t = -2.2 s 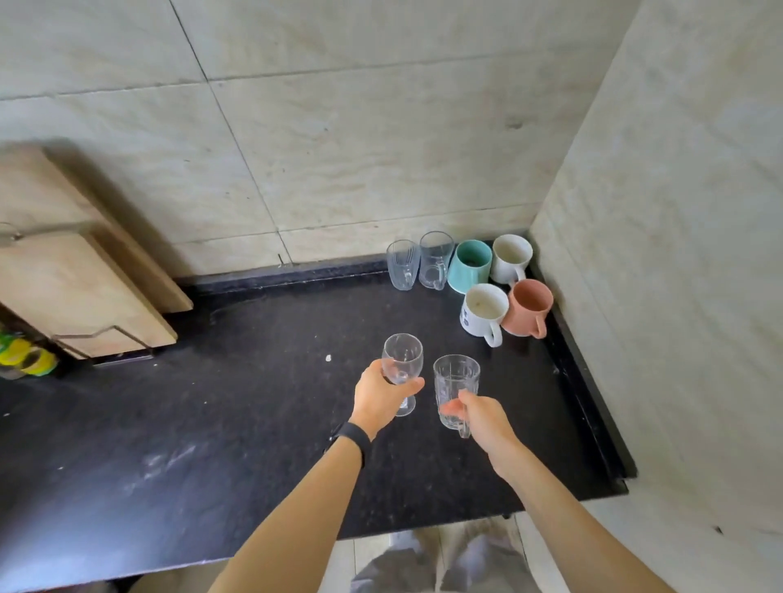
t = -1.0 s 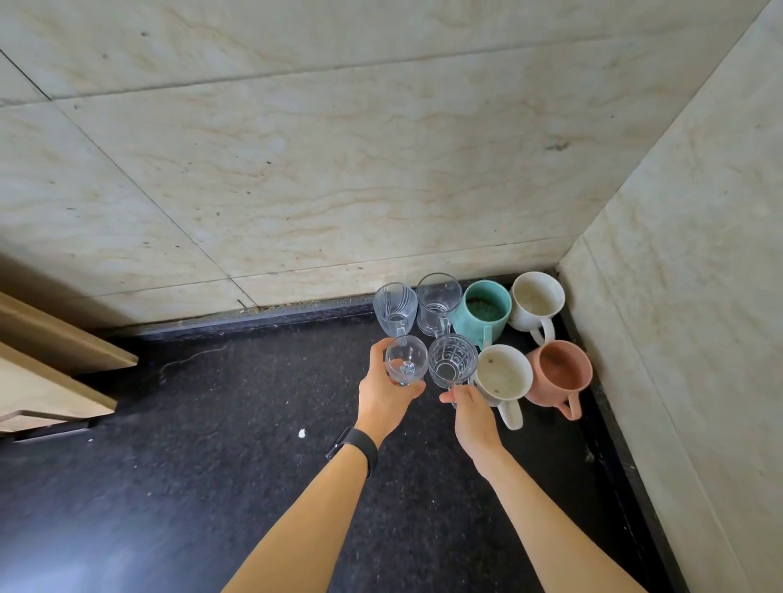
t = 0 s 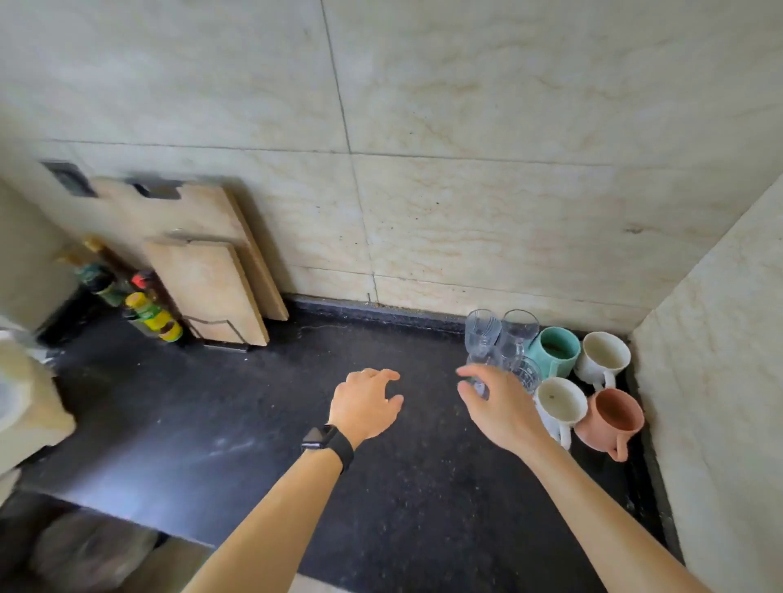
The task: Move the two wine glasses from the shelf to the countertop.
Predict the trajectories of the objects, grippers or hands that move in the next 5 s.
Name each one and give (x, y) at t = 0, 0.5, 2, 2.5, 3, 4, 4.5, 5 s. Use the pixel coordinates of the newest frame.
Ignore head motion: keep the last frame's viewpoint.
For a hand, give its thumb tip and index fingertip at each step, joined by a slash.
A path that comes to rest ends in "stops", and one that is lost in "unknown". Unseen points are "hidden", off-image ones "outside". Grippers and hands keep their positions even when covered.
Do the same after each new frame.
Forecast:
left hand: (400, 393)/(396, 373) outside unknown
right hand: (463, 382)/(455, 370) outside/(12, 580) unknown

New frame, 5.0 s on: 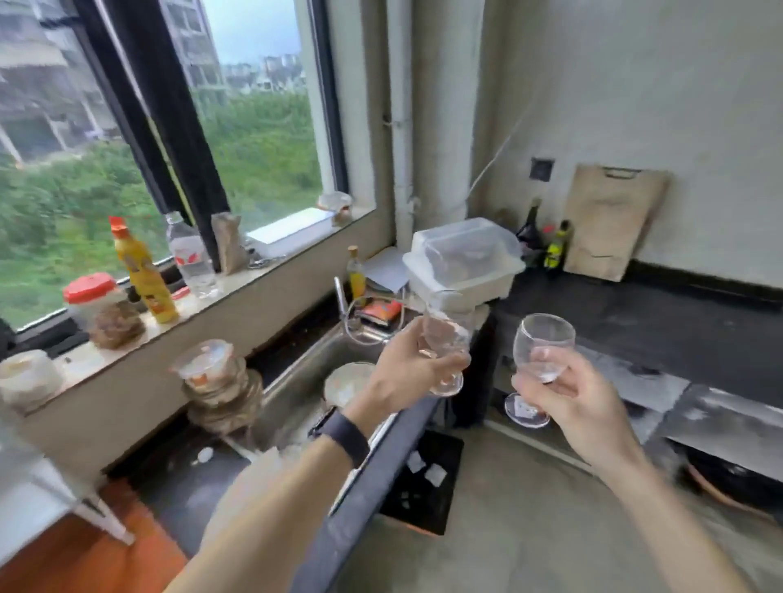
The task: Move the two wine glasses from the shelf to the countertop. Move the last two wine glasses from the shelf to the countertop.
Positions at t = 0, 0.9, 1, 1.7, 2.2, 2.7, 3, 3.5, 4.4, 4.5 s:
small clear wine glass: (448, 339) outside outside outside (772, 258) (756, 267) (755, 266) (756, 266) outside outside
small clear wine glass: (540, 363) outside outside outside outside (775, 283) (772, 278) (770, 281) outside outside
left hand: (465, 360)/(451, 335) outside outside outside/(775, 265) (766, 280)/(752, 270) (752, 287)/(745, 278) (750, 285)/(745, 277) (748, 285)/(736, 277) (727, 218)/(718, 216) (713, 212)/(702, 209)
right hand: (514, 382)/(524, 356) outside outside outside outside (760, 286)/(771, 288) (756, 285)/(768, 282) (758, 289)/(765, 288) (773, 215)/(759, 213) (761, 207)/(746, 205)

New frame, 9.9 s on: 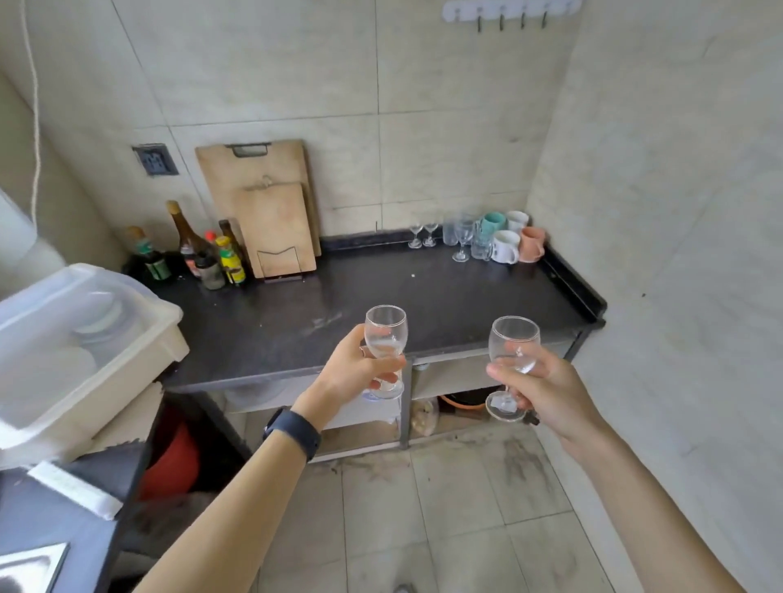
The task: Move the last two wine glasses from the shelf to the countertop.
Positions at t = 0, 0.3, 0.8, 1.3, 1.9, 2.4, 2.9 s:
small clear wine glass: (385, 345) (406, 297) (435, 251) (428, 241) (419, 238) stops
small clear wine glass: (511, 361) (502, 311) (484, 256) (453, 244) (437, 234) stops
left hand: (403, 361)/(391, 337) (420, 306)/(409, 288) (447, 255)/(435, 247) (437, 243)/(424, 236) (426, 242)/(416, 233) stops
right hand: (489, 367)/(502, 346) (482, 314)/(494, 303) (472, 254)/(479, 254) (445, 244)/(452, 242) (428, 236)/(437, 232) stops

